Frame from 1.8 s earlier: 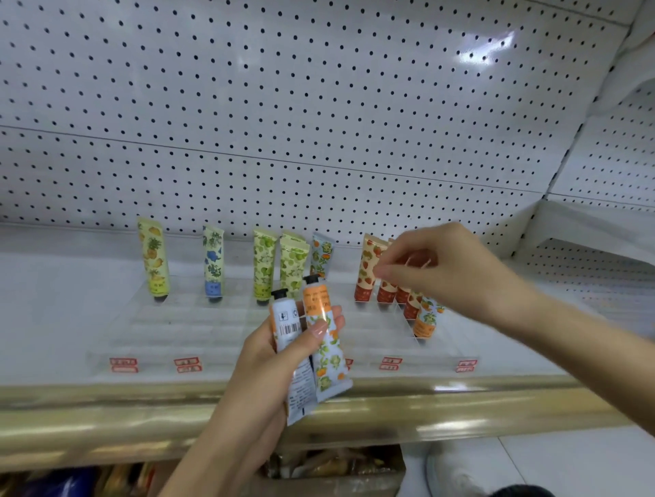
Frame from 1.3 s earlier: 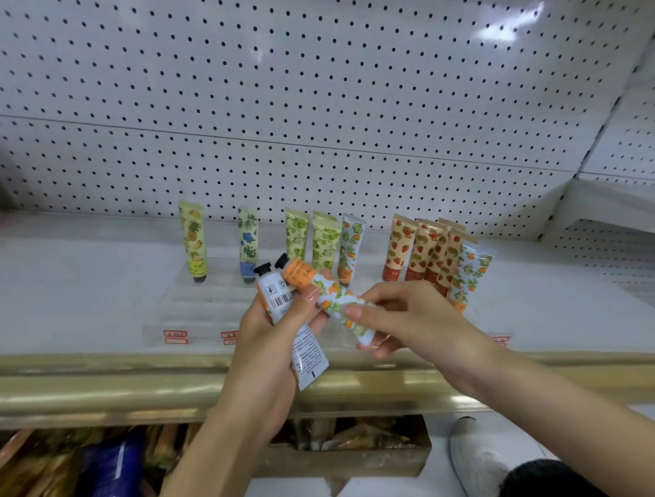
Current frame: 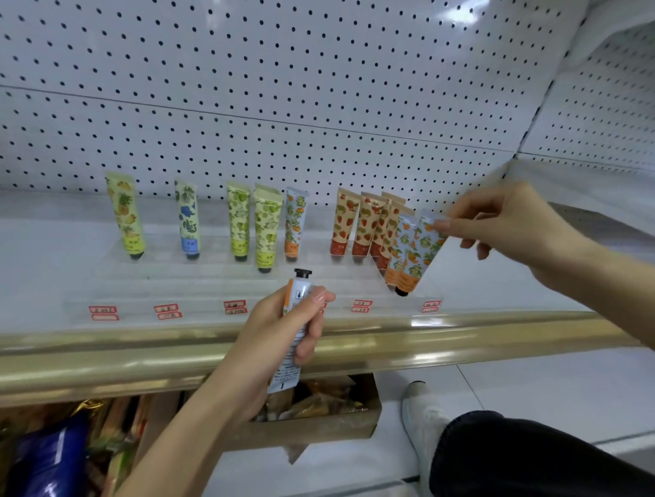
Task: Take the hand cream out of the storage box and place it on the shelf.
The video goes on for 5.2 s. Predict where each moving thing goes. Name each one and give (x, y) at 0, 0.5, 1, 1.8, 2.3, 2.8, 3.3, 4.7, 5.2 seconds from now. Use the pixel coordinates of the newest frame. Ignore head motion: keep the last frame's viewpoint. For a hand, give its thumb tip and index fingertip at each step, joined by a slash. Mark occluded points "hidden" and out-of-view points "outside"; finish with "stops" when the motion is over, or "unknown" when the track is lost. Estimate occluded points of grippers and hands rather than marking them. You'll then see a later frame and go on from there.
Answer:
light blue orange-print hand cream tube: (420, 256) (412, 263) stops
light blue orange-print hand cream tube: (291, 333) (300, 330) (305, 328) (292, 285) (269, 291) (297, 286) (326, 213) (319, 224) (319, 225)
left hand: (324, 287)/(335, 301) (329, 286)/(342, 300) (321, 286)/(339, 287) (280, 267)/(285, 266) (248, 293)/(255, 300) (277, 311)/(266, 314) (301, 330)/(285, 302) (306, 328)/(287, 299) (303, 323)/(285, 299)
right hand: (432, 224)/(443, 233) (420, 235)/(427, 244) (415, 244)/(427, 246) (341, 326)/(343, 293) (310, 289)/(321, 298) (313, 275)/(325, 277) (321, 184)/(340, 185) (320, 203)/(332, 203) (321, 204)/(332, 201)

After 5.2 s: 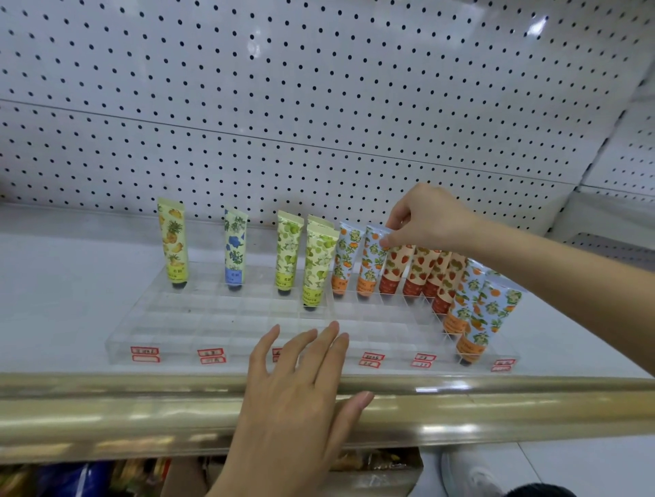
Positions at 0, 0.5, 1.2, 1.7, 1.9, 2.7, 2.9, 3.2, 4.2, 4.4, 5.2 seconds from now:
left hand: (362, 381)/(334, 345) (366, 386)/(336, 341) outside outside outside outside outside outside outside outside outside
right hand: (376, 239)/(388, 236) (384, 232)/(381, 200) outside outside outside outside outside outside outside outside outside

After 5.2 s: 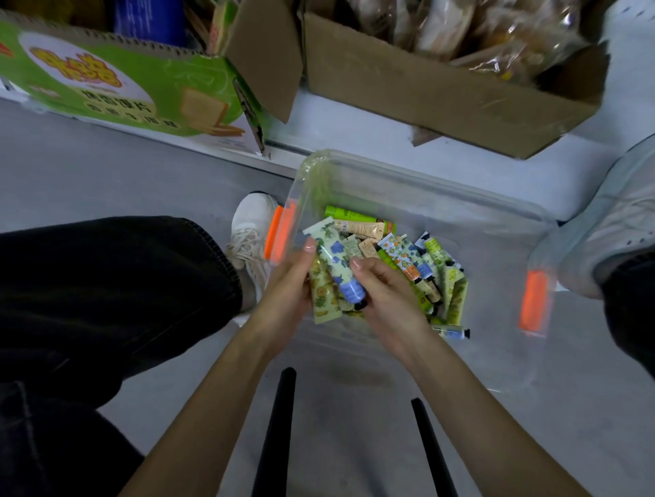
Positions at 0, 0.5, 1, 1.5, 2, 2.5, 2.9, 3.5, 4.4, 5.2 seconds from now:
yellow pineapple-print hand cream tube: (322, 287) (328, 299) (337, 295) (333, 290) (328, 295) hidden hidden hidden hidden hidden
blueberry-print hand cream tube: (337, 262) (308, 302) (318, 295) (314, 292) (308, 297) (310, 256) (299, 268) (294, 267) (309, 233) (310, 89)
yellow pineapple-print hand cream tube: hidden (405, 331) (405, 331) (406, 312) (406, 291) (348, 241) (345, 260) (334, 283) (338, 254) (394, 151)
yellow pineapple-print hand cream tube: hidden (401, 315) (401, 315) (392, 312) (411, 317) (339, 296) (330, 304) (314, 298) (325, 257) (350, 168)
light blue orange-print hand cream tube: (400, 258) (400, 258) (400, 258) (400, 258) (400, 258) (400, 258) (400, 258) (400, 258) (395, 245) (468, 131)
left hand: (315, 238)/(339, 241) (323, 264)/(337, 268) (337, 265)/(350, 267) (333, 263)/(345, 265) (325, 261)/(338, 267) (331, 242)/(360, 248) (326, 246)/(353, 250) (341, 265)/(341, 264) (346, 239)/(350, 236) (434, 93)/(378, 116)
right hand: (345, 263)/(346, 274) (398, 267)/(393, 277) (408, 309)/(406, 313) (391, 320)/(393, 309) (407, 308)/(402, 302) (343, 265)/(335, 254) (347, 274)/(351, 267) (375, 280)/(368, 279) (393, 253)/(397, 255) (478, 84)/(455, 91)

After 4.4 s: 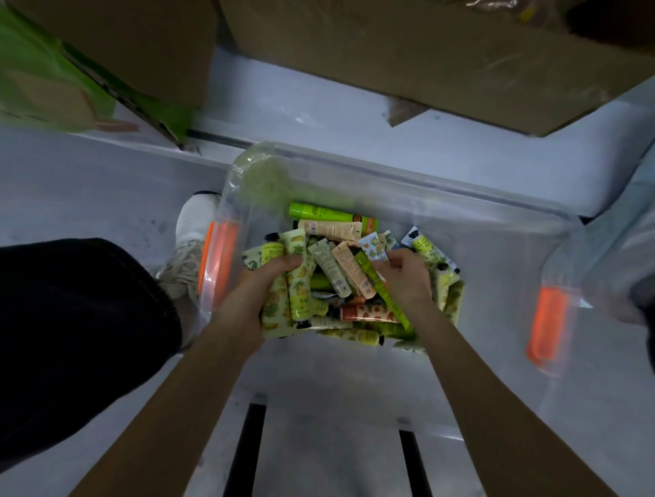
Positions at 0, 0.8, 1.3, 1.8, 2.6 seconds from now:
blueberry-print hand cream tube: (253, 259) (17, 107) hidden hidden hidden
yellow pineapple-print hand cream tube: (298, 277) (293, 216) hidden hidden hidden
yellow pineapple-print hand cream tube: (274, 292) (153, 302) hidden hidden hidden
light blue orange-print hand cream tube: (376, 249) (445, 214) hidden hidden hidden

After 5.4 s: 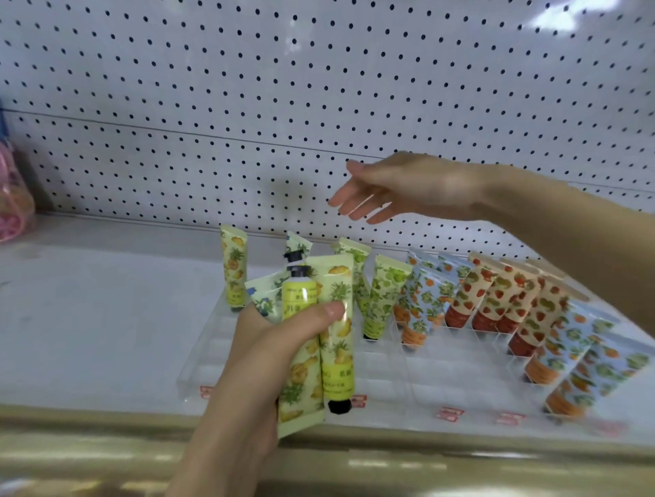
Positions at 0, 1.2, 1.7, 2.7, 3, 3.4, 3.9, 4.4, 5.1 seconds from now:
yellow pineapple-print hand cream tube: hidden (349, 346) (250, 371) (154, 357) (152, 358) (160, 356) (200, 361) (181, 367) (160, 374)
blueberry-print hand cream tube: (266, 297) (276, 313) (161, 348) (65, 359) (62, 357) (68, 357) (107, 356) (191, 391) (141, 409)
yellow pineapple-print hand cream tube: (336, 330) (485, 332) (333, 298) (262, 256) (261, 268) stops
yellow pineapple-print hand cream tube: (300, 354) (319, 358) (224, 398) (137, 393) (139, 392) (142, 393) (182, 393) (268, 422) (270, 219)
left hand: (361, 295)/(305, 272) (306, 302)/(318, 310) (260, 351)/(249, 291) (151, 319)/(156, 307) (133, 323)/(147, 301) (140, 324)/(157, 298) (169, 332)/(204, 304) (244, 357)/(293, 337) (98, 330)/(156, 316)
right hand: (347, 166)/(335, 208) (481, 271)/(504, 280) (329, 238)/(346, 247) (275, 212)/(280, 217) (276, 225)/(278, 231) (267, 232)/(270, 235) (219, 315)/(235, 322) (254, 443)/(281, 428) (279, 215)/(291, 198)

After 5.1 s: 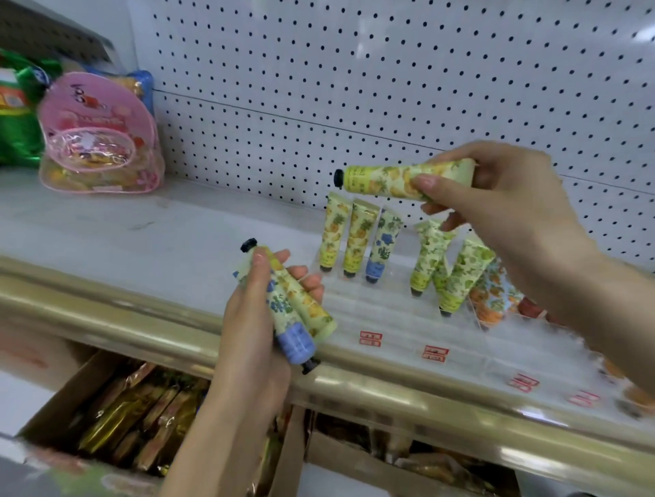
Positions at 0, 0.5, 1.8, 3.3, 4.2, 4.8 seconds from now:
yellow pineapple-print hand cream tube: (295, 293) (255, 295) (296, 295) (400, 257) (365, 246) (359, 250)
blueberry-print hand cream tube: (280, 316) (243, 314) (280, 310) (321, 332) (304, 310) (305, 303)
yellow pineapple-print hand cream tube: (404, 179) (346, 228) (329, 241) stops
left hand: (261, 249)/(294, 250) (217, 242)/(261, 244) (252, 247)/(289, 248) (345, 274)/(355, 278) (305, 267)/(309, 267) (306, 262)/(312, 266)
right hand: (413, 177)/(423, 165) (350, 210)/(355, 212) (317, 299)/(330, 305) (443, 219)/(434, 241) (365, 234)/(377, 230) (359, 237)/(375, 234)

